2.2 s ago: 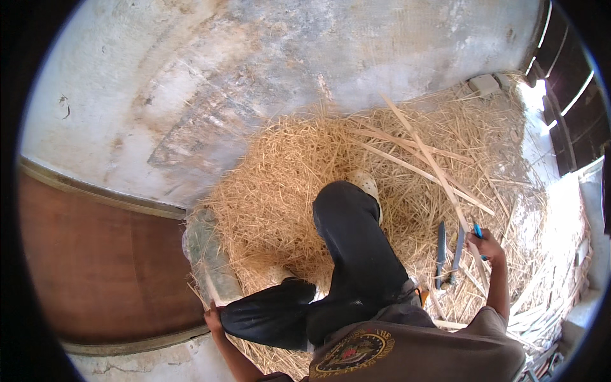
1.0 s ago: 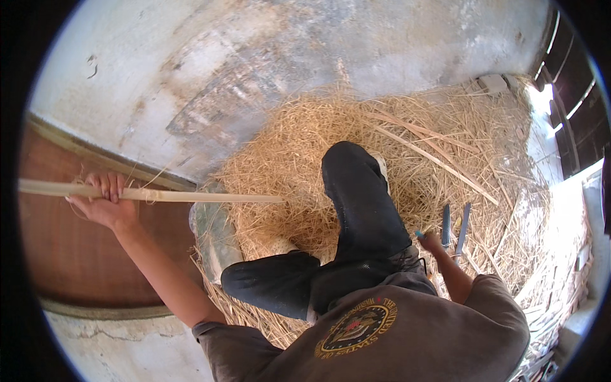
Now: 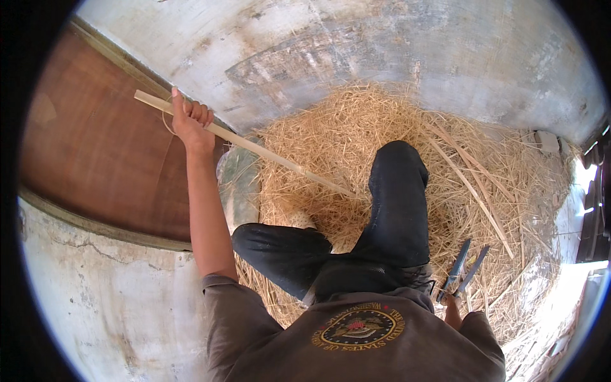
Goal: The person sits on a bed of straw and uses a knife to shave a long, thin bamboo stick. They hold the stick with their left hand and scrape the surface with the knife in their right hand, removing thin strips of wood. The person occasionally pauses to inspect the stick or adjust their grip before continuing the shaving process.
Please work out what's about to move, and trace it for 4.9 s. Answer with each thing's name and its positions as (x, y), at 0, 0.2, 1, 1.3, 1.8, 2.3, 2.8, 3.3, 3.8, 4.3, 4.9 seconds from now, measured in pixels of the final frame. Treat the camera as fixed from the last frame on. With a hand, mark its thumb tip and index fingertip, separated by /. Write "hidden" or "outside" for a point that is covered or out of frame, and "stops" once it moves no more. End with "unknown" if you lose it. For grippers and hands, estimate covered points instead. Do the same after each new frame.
long thin bamboo stick: (246, 144) (244, 146) (231, 137) (229, 149) (232, 155) (240, 153) (225, 151) (219, 157) (228, 135) (227, 144) (222, 149)
long gray machete: (472, 271) (475, 270) (507, 172) (269, 123) (239, 132) (304, 158) (315, 154) (300, 139) (279, 135) (233, 120) (228, 130)
left hand: (176, 88)/(186, 115) (174, 97)/(188, 121) (180, 117)/(201, 127) (184, 140)/(207, 145) (184, 157)/(213, 158) (192, 150)/(222, 152) (151, 152)/(184, 150) (123, 156)/(151, 150) (180, 136)/(209, 136) (176, 146)/(205, 146) (174, 149)/(199, 151)
right hand: (450, 292)/(454, 295) (458, 287)/(457, 291) (488, 226)/(490, 226) (346, 181)/(353, 183) (301, 225)/(308, 229) (348, 229)/(353, 232) (357, 229)/(368, 227) (361, 214)/(367, 222) (348, 216)/(355, 220) (285, 205)/(293, 210) (280, 206)/(284, 209)

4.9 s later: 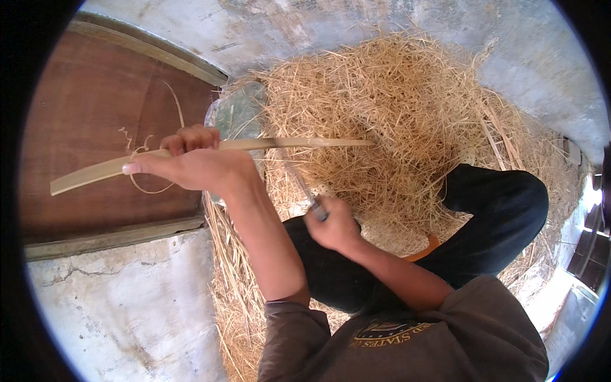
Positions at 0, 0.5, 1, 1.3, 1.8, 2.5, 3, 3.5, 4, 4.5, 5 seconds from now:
long thin bamboo stick: (229, 145) (232, 128) (255, 119) (259, 105) (242, 124) (232, 137) (215, 117) (246, 63) (288, 40) (238, 3) (246, 51)
long gray machete: (297, 177) (340, 160) (305, 143) (320, 138) (325, 145) (327, 162) (360, 131) (375, 151) (368, 160) (391, 203) (345, 125)
left hand: (131, 170)/(181, 154) (130, 149)/(190, 133) (128, 139)/(197, 125) (131, 124)/(206, 113) (132, 145)/(192, 134) (141, 160)/(197, 146) (165, 133)/(220, 123) (192, 68)/(251, 75) (232, 14)/(282, 44) (241, 6)/(286, 41) (192, 45)/(250, 63)
right hand: (317, 209)/(322, 209) (342, 193)/(346, 195) (327, 191)/(331, 192) (338, 192)/(343, 197) (329, 196)/(334, 201) (341, 201)/(347, 200) (359, 205)/(361, 209) (365, 199)/(370, 204) (371, 201)/(373, 202) (383, 210)/(383, 212) (341, 174)/(348, 183)

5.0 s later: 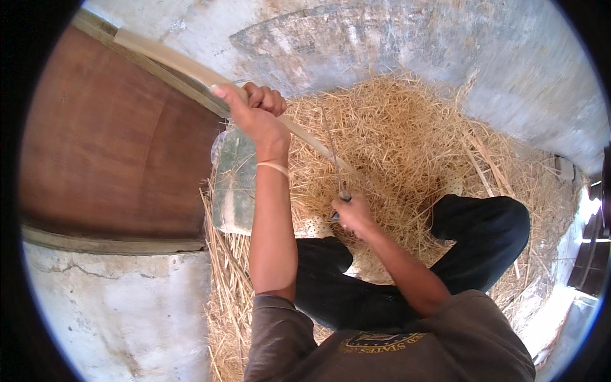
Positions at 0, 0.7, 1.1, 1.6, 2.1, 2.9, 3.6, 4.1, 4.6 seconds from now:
long thin bamboo stick: (250, 99) (253, 107) (253, 109) (241, 124) (245, 116) (278, 93) (266, 130) (231, 161) (244, 161)
long gray machete: (335, 160) (354, 174) (339, 173) (321, 182) (338, 172) (364, 182) (339, 180) (393, 205) (507, 270)
left hand: (210, 92)/(253, 109) (207, 95)/(251, 110) (208, 105)/(249, 114) (196, 126)/(237, 129) (200, 113)/(241, 119) (221, 81)/(267, 102) (191, 118)/(235, 126) (161, 157)/(209, 158) (109, 247)/(123, 227)
right hand: (331, 204)/(337, 212) (342, 201)/(345, 208) (330, 215)/(335, 224) (320, 216)/(325, 221) (345, 213)/(349, 222) (347, 209)/(347, 217) (345, 222)/(349, 222) (407, 236)/(408, 239) (498, 271)/(495, 274)

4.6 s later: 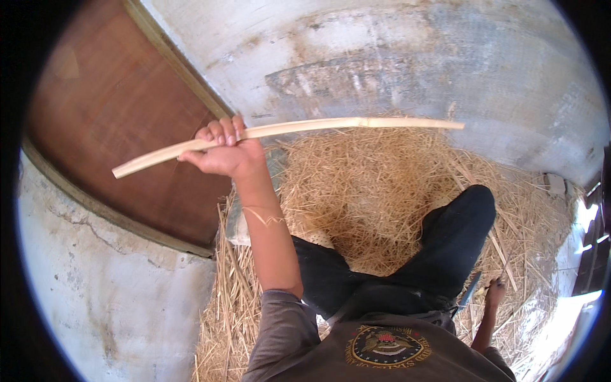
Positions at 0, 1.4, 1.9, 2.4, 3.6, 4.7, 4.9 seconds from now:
long thin bamboo stick: (286, 127) (477, 128) (474, 142) (466, 155) (377, 108) (367, 160) (358, 142)
blue utility knife: hidden hidden hidden hidden (433, 303) (389, 113) (368, 104)
left hand: (179, 162)/(209, 142) (392, 255)/(390, 257) (372, 246)/(370, 243) (348, 216)/(350, 213) (338, 168)/(334, 176) (363, 189)/(375, 187) (359, 157)/(367, 154)
right hand: (493, 279)/(491, 284) (472, 125)/(466, 124) (461, 139)/(456, 138) (446, 160)/(444, 160) (428, 312)/(436, 308) (375, 119)/(370, 129) (369, 107)/(369, 114)

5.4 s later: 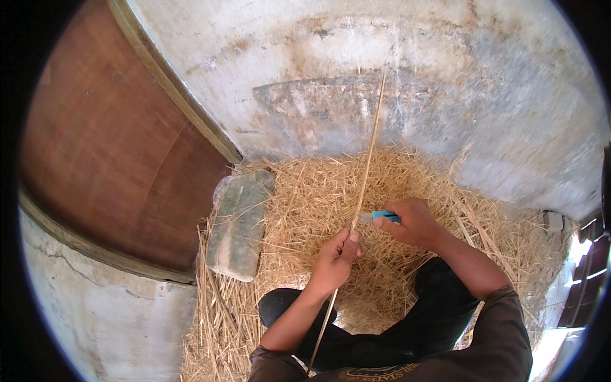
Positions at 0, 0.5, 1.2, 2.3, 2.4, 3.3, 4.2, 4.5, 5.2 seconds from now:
long thin bamboo stick: (355, 222) (362, 247) (357, 269) (364, 288) (361, 291) (345, 281) (345, 285) (365, 297) (343, 285)
blue utility knife: (384, 216) (390, 206) (372, 255) (392, 214) (382, 244) (362, 279) (364, 256) (393, 178) (357, 291)
left hand: (357, 237)/(358, 222) (362, 264)/(362, 244) (361, 294)/(356, 273) (359, 329)/(355, 307) (358, 332)/(354, 310) (336, 320)/(348, 305) (341, 320)/(349, 304) (348, 342)/(358, 327) (338, 329)/(341, 308)
right hand: (375, 223)/(393, 219) (376, 217)/(406, 216) (366, 253)/(393, 243) (376, 234)/(402, 226) (375, 243)/(400, 233) (354, 294)/(384, 273) (354, 277)/(384, 251) (374, 195)/(402, 199) (351, 300)/(380, 276)

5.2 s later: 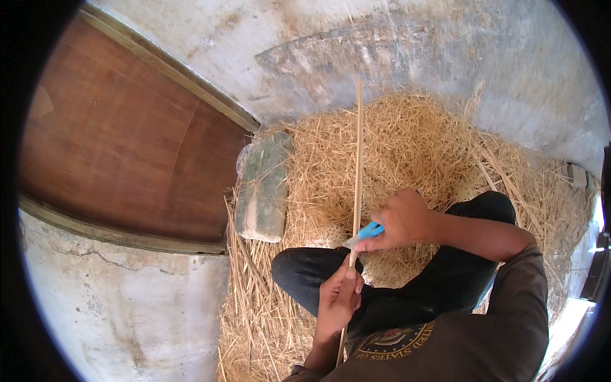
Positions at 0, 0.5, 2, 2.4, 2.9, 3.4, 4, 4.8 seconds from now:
long thin bamboo stick: (356, 224) (352, 225) (350, 219) (351, 222) (364, 220) (357, 229) (345, 215) (345, 223)
blue utility knife: (370, 231) (372, 190) (372, 197) (369, 213) (383, 142) (413, 123) (367, 219) (371, 170)
left hand: (352, 271)/(356, 251) (351, 271)/(353, 250) (350, 268)/(352, 249) (348, 269)/(354, 250) (359, 277)/(364, 255) (347, 283)/(362, 269) (335, 256)/(355, 248) (338, 262)/(356, 255)
right hand: (364, 240)/(395, 215) (361, 215)/(393, 197) (361, 220)/(394, 200) (360, 221)/(392, 201) (369, 157)/(400, 147) (396, 127)/(424, 137) (361, 244)/(387, 214) (360, 184)/(390, 165)

